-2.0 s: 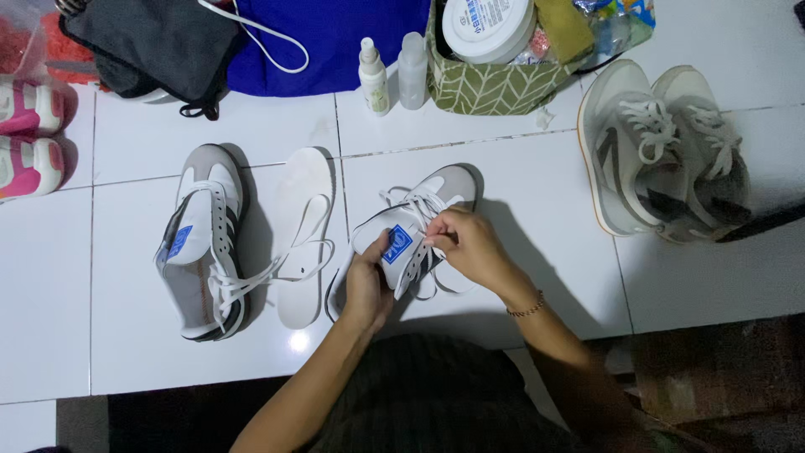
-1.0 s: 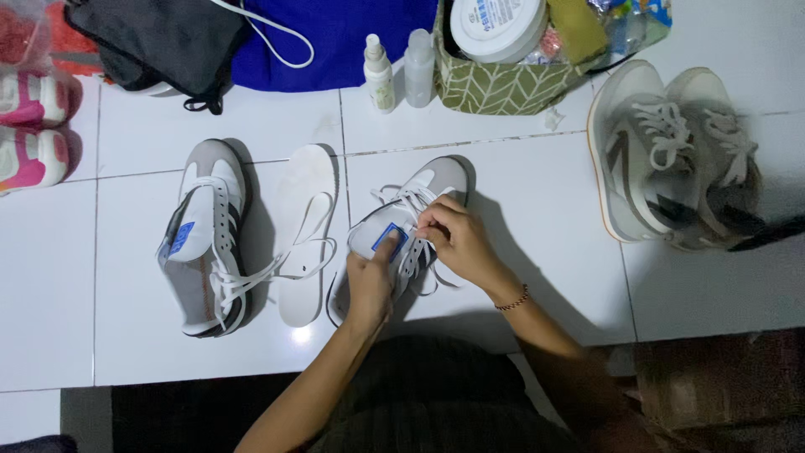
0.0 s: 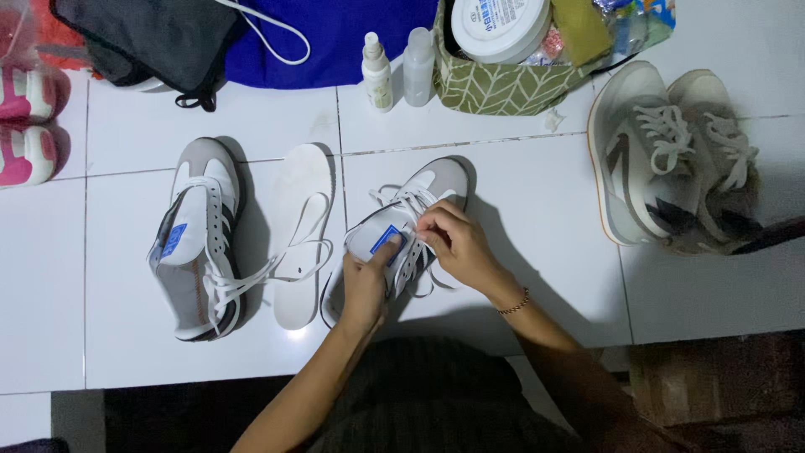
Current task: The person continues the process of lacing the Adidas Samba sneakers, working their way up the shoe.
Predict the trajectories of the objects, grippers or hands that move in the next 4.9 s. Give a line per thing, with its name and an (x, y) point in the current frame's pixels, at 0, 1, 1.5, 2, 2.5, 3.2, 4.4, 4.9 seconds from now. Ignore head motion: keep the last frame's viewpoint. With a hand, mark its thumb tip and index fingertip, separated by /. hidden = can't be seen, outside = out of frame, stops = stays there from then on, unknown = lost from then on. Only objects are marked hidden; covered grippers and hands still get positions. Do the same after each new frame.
white Adidas Samba sneaker: (398, 234) (399, 234) (405, 206) (309, 295) (369, 307) (397, 272) (398, 274) (401, 279)
white shoelace: (411, 214) (414, 213) (424, 212) (334, 316) (444, 248) (411, 285) (516, 245) (520, 240)
left hand: (406, 238)/(398, 233) (413, 223)/(389, 234) (376, 244)/(369, 220) (317, 207)/(296, 210) (422, 251)/(437, 230) (433, 233)/(413, 236) (441, 248)/(426, 243) (442, 250)/(444, 242)
right hand: (416, 236)/(421, 238) (413, 238)/(407, 231) (493, 202)/(487, 189) (462, 222)/(458, 178) (546, 260)/(547, 237) (419, 277)/(426, 269) (741, 203)/(740, 213) unknown

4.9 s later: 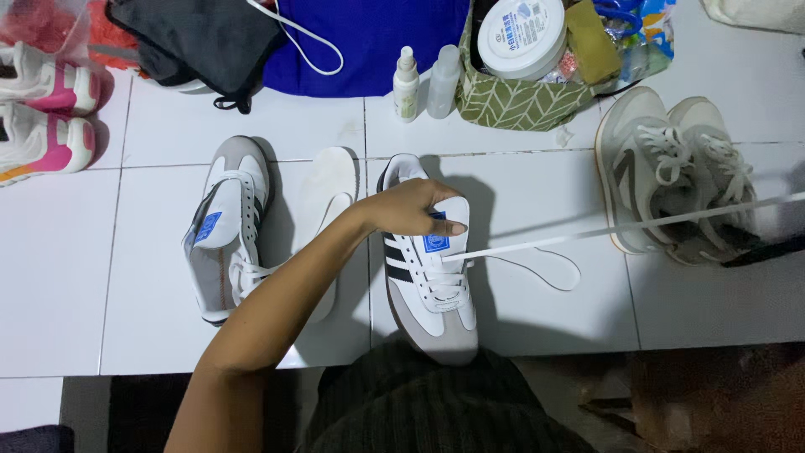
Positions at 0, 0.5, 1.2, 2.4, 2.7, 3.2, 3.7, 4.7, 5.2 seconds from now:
white Adidas Samba sneaker: (425, 258) (427, 236) (437, 242) (436, 228) (437, 226) (432, 229) (429, 232) (441, 239) (437, 236)
white shoelace: (529, 239) (536, 231) (587, 218) (456, 262) (457, 260) (453, 260) (447, 260) (522, 224) (448, 259)
left hand: (462, 236)/(462, 231) (451, 236)/(440, 233) (528, 233)/(530, 254) (444, 252)/(449, 248) (456, 252)/(453, 243) (447, 259)/(450, 249) (447, 253)/(448, 247) (449, 209)/(427, 212) (438, 201)/(440, 187)

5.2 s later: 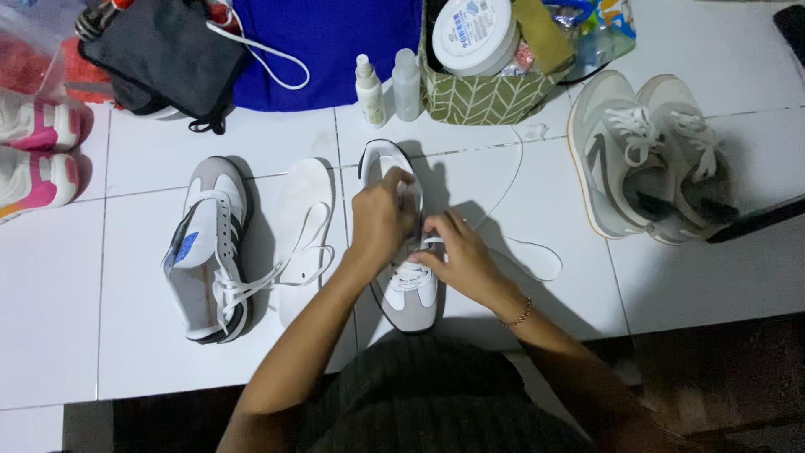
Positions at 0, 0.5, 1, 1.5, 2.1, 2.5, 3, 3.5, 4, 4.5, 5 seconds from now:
white shoelace: (421, 260) (416, 257) (424, 258) (417, 263) (445, 245) (511, 240) (477, 252) (417, 267) (412, 264) stops
left hand: (408, 204)/(409, 189) (420, 202)/(416, 199) (419, 210)/(420, 200) (420, 208)/(420, 202) (411, 212)/(412, 200) (415, 218)/(417, 202) (409, 229)/(376, 224) (407, 227)/(385, 235) (409, 230)/(386, 237) (407, 235)/(390, 239) (385, 267)/(400, 251)
right hand: (412, 262)/(426, 234) (433, 246)/(442, 227) (442, 247)/(452, 255) (425, 261)/(434, 249) (513, 253)/(513, 254) (726, 200)/(690, 196) (720, 220)/(716, 221) (410, 270)/(410, 261) (412, 262)/(409, 258) stops

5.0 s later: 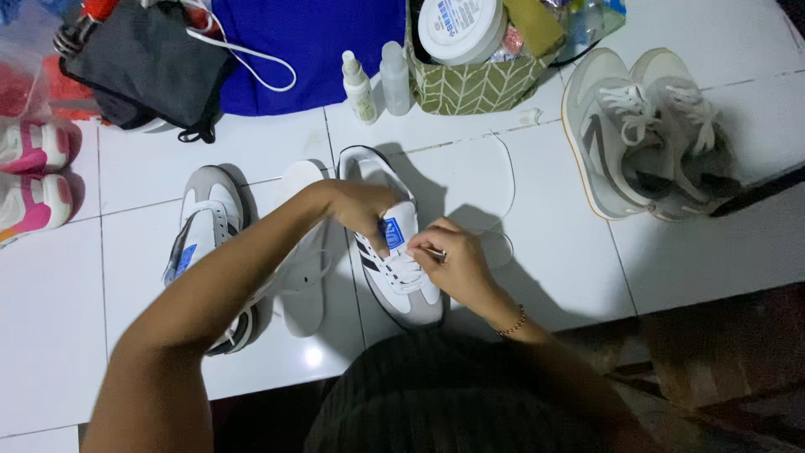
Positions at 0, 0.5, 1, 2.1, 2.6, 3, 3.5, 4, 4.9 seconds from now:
white Adidas Samba sneaker: (392, 242) (383, 237) (381, 237) (383, 241) (388, 242) (379, 246) (380, 240) (380, 237) (250, 352)
white shoelace: (413, 258) (399, 257) (400, 255) (402, 263) (402, 263) (394, 263) (390, 260) (306, 274) (418, 385)
left hand: (386, 265)/(400, 248) (394, 250)/(394, 239) (400, 242)/(396, 227) (378, 261)/(373, 257) (371, 255)/(376, 252) (345, 274)/(347, 276) (349, 270)/(348, 267) outside outside/(380, 400)
right hand: (415, 256)/(410, 252) (403, 246)/(407, 252) (404, 246)/(410, 247) (385, 216)/(385, 209) (397, 222)/(399, 215) (383, 233)/(378, 217) (373, 223)/(372, 218) (376, 224)/(396, 223) outside/(536, 438)

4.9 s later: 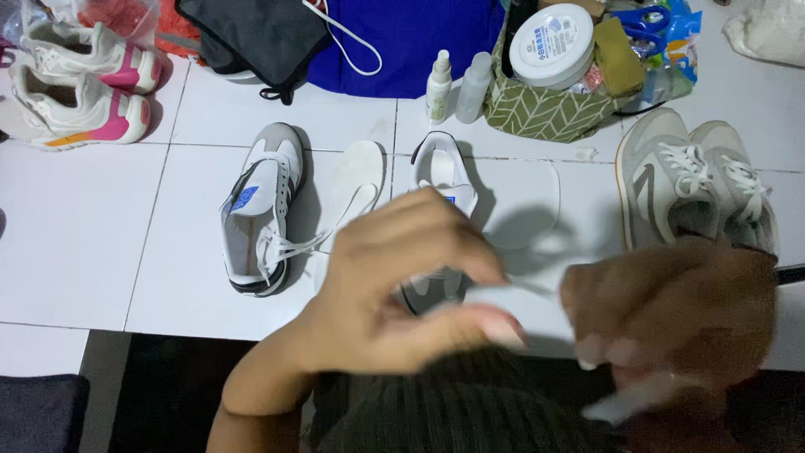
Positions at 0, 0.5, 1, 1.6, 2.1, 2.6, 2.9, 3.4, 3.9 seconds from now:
white Adidas Samba sneaker: (440, 195) (440, 195) (393, 167) (445, 174) (430, 187) (427, 197) (426, 199) (429, 204) (407, 197)
white shoelace: (528, 287) (507, 248) (490, 259) (429, 238) (428, 238) (425, 245) (424, 245) (426, 244) (362, 197)
left hand: (506, 328)/(499, 286) (422, 236)/(401, 241) (402, 229)/(409, 226) (415, 233)/(417, 229) (413, 232)/(418, 231) (413, 232)/(416, 230) (415, 237)/(414, 235) (417, 231)/(415, 236) (201, 151)/(217, 167)
right hand: (632, 378)/(619, 358) (800, 312)/(797, 264) (594, 263)/(595, 242) (433, 229)/(440, 235) (432, 223)/(434, 228) (429, 231)/(430, 238) (429, 229)/(425, 230) (433, 235)/(427, 231) (425, 234)/(420, 217)

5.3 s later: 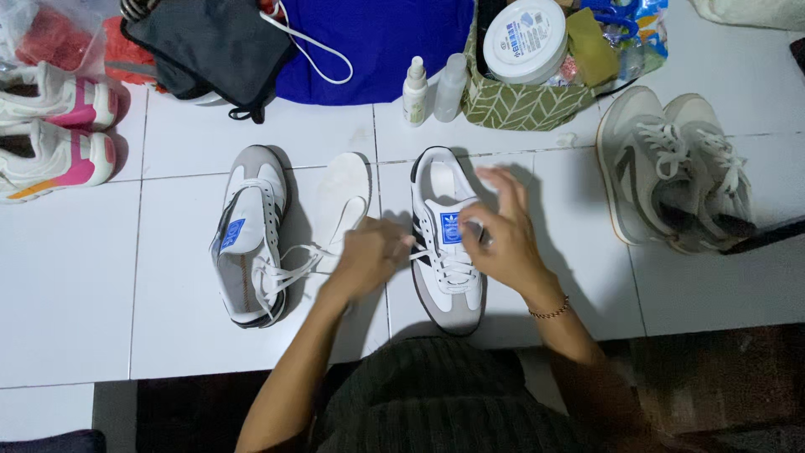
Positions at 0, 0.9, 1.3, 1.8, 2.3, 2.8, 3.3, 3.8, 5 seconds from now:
white shoelace: (438, 260) (440, 267) (440, 264) (448, 266) (448, 264) (449, 266) (453, 267) (455, 265) (358, 255)
left hand: (410, 248)/(402, 257) (419, 262)/(419, 259) (416, 254)/(418, 269) (429, 262)/(422, 264) (414, 264)/(422, 259) (431, 260)/(427, 266) (431, 258)/(424, 264) (413, 263)/(409, 269) (122, 218)/(113, 222)
right hand: (466, 232)/(461, 220) (445, 259)/(445, 260) (459, 254)/(443, 254) (439, 222)/(441, 217) (457, 230)/(455, 228) (441, 227)/(441, 219) (490, 258)/(488, 260) (495, 252)/(501, 260) (488, 244)/(490, 244)

